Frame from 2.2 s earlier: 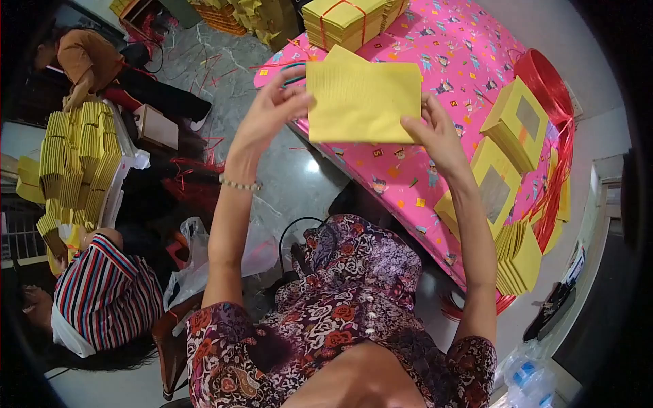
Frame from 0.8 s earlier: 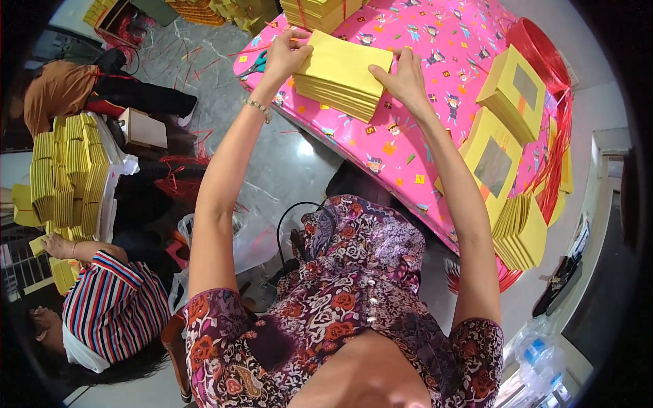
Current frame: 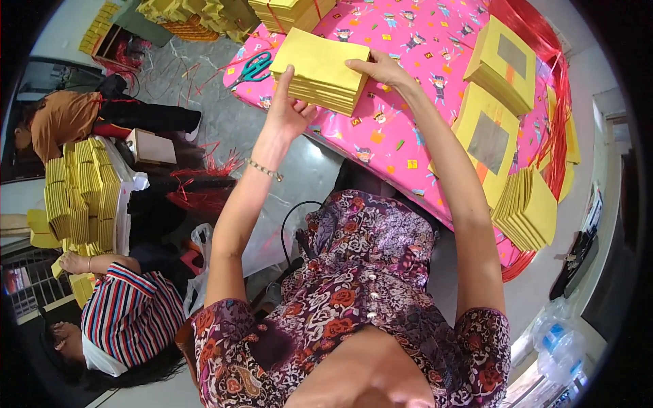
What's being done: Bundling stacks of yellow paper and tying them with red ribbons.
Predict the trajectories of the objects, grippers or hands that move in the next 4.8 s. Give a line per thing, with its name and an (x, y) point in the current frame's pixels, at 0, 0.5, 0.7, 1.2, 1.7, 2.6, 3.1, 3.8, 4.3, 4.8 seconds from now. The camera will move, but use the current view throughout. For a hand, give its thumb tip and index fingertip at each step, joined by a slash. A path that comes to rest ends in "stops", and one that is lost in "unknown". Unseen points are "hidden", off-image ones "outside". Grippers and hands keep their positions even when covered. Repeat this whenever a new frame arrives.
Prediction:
stack of yellow paper: (319, 71) (325, 68) (325, 69) (352, 64) (487, 91) (576, 185) (563, 202) (549, 210) (546, 212) (541, 202)
stack of yellow paper: (525, 209) (525, 209) (525, 209) (525, 209) (525, 209) (525, 209) (525, 209) (525, 209) (525, 209) (517, 234)
left hand: (288, 68)/(306, 85) (305, 59)/(308, 69) (304, 57)/(309, 71) (323, 48)/(332, 59) (463, 47)/(455, 62) (586, 159)/(578, 154) (572, 178)/(565, 178) (558, 190)/(549, 189) (558, 192)/(547, 190) (552, 177)/(542, 182)
right hand: (345, 64)/(352, 57) (346, 63)/(354, 60) (346, 62)/(353, 61) (375, 59)/(394, 60) (548, 116)/(521, 102) (585, 218)/(579, 198) (518, 259)/(524, 251) (500, 247)/(501, 242) (511, 239)/(507, 231) (516, 232)/(511, 226)

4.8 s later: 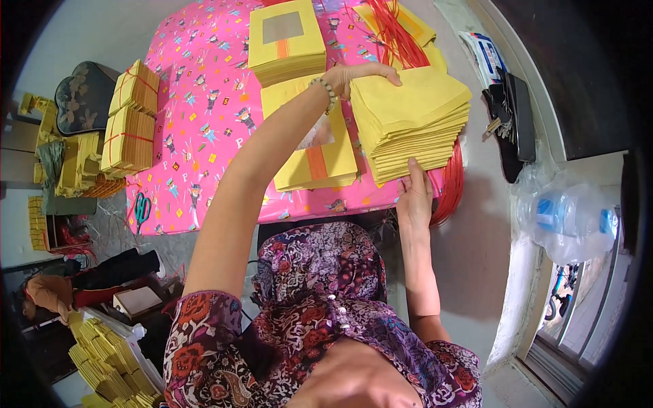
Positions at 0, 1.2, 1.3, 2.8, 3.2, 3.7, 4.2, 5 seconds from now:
stack of yellow paper: (410, 114) (298, 99) (300, 100) (308, 95) (307, 93) stops
left hand: (400, 83)/(402, 95) (262, 92)/(286, 95) (264, 91)/(287, 94) (277, 70)/(291, 84) stops
right hand: (413, 161)/(413, 158) (348, 108)/(340, 124) (349, 108)/(341, 124) (306, 181)/(287, 161) (303, 180)/(283, 160) unknown

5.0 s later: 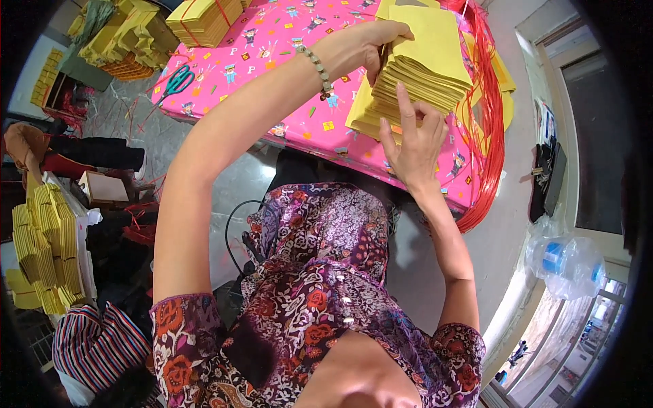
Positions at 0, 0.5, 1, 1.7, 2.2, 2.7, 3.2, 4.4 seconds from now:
stack of yellow paper: (424, 63) (423, 62) (415, 60) (401, 60) (402, 66) (408, 77) (393, 72) hidden
left hand: (411, 35)/(409, 55) (407, 34)/(406, 53) (395, 6)/(406, 34) (363, 37)/(387, 44) (347, 62)/(365, 62) (355, 65)/(375, 70) (346, 59)/(363, 66) unknown
right hand: (387, 123)/(399, 86) (390, 119)/(405, 80) (470, 75)/(468, 66) (449, 75)/(420, 71) (443, 84)/(432, 82) (435, 103)/(420, 96) (428, 96)/(408, 95) (427, 146)/(423, 140)

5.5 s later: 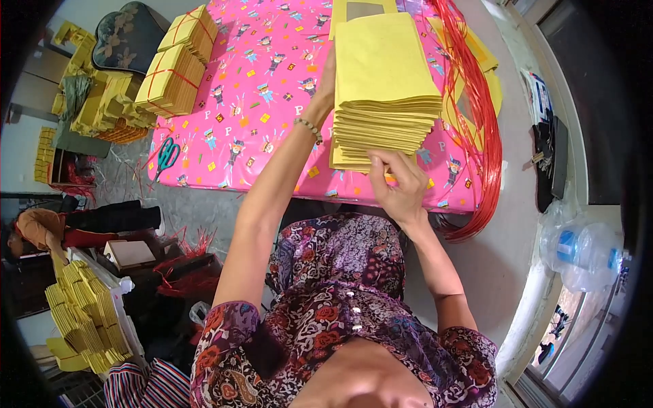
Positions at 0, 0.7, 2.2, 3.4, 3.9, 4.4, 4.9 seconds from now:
red ribbon strand: hidden hidden hidden (460, 64) (467, 53) (474, 51) outside
left hand: (340, 36)/(366, 38) (352, 38)/(376, 39) (356, 99)/(363, 76) (358, 104)/(360, 71) (302, 82)/(313, 60) (332, 57)/(343, 38) (364, 34)/(373, 22)
right hand: (376, 161)/(376, 154) (385, 162)/(385, 157) (417, 116)/(437, 70) (460, 66)/(463, 64) (469, 54)/(472, 56) (478, 52)/(482, 56) (495, 5)/(495, 3)

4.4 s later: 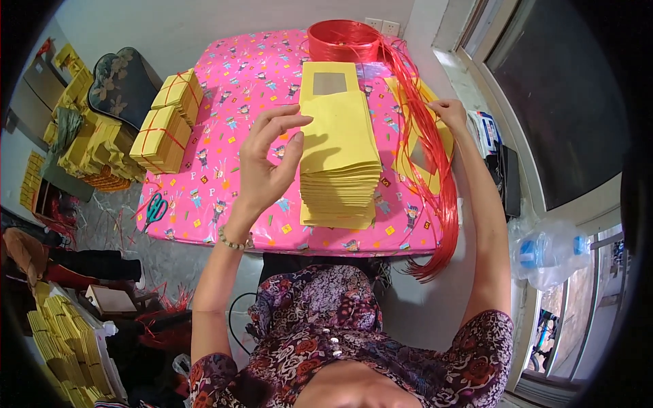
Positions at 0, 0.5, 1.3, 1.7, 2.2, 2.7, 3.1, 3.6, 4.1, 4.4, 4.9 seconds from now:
stack of yellow paper: (340, 148) (340, 148) (340, 148) (340, 148) (340, 148) (340, 148) (339, 156) (334, 157) (333, 155) (329, 152) (325, 171)
red ribbon strand: (426, 104) (426, 44) (342, 47) (319, 59) (334, 123) (338, 140) (332, 143) (326, 141) (324, 142) (320, 151) (324, 196)
left hand: (298, 134)/(306, 119) (321, 114)/(329, 103) (307, 27)/(334, 25) (276, 19)/(293, 13) (279, 116)/(284, 117) (276, 146)/(291, 160) (298, 160)/(300, 171) (303, 152)/(306, 159) (290, 154)/(298, 160) (309, 141)/(319, 146) (297, 117)/(312, 120)
right hand: (430, 104)/(434, 106) (440, 58)/(440, 55) (360, 45)/(360, 47) (349, 72)/(334, 90) (403, 121)/(388, 121) (385, 160)/(378, 170) (372, 167)/(369, 175) (366, 166)/(359, 172) (367, 166)/(360, 171) (372, 162)/(363, 162) (375, 140)/(367, 141)

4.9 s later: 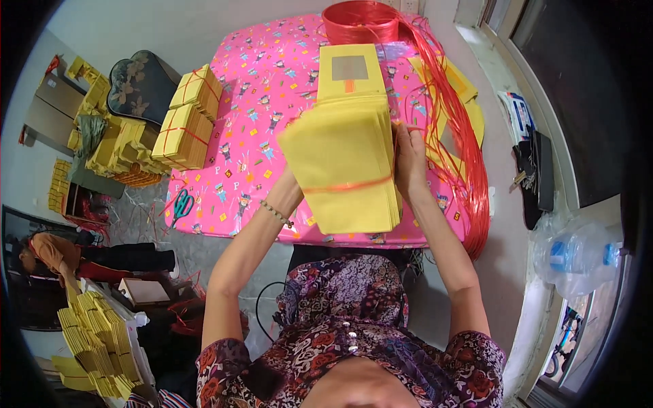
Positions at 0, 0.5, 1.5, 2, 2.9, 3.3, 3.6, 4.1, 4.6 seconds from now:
stack of yellow paper: (342, 163) (352, 126) (363, 142) (364, 146) (369, 141) (356, 129) (362, 134) (362, 143) (362, 143)
red ribbon strand: (347, 187) (419, 51) (352, 199) (351, 201) (406, 31) (350, 89) (352, 96) stops
left hand: (313, 106)/(330, 107) (291, 81)/(313, 82) (320, 102)/(329, 97) (320, 103)/(335, 103) (302, 75)/(329, 87) (357, 126)/(354, 122) (363, 134)/(360, 130) (348, 112)/(347, 107) (352, 107)/(350, 101)
right hand: (399, 125)/(390, 126) (395, 65)/(386, 66) (396, 107)/(386, 104) (394, 103)/(386, 107) (387, 66)/(381, 71) (351, 76)/(354, 87) (349, 88)/(350, 97) (361, 106)/(357, 98) (367, 92)/(366, 91)

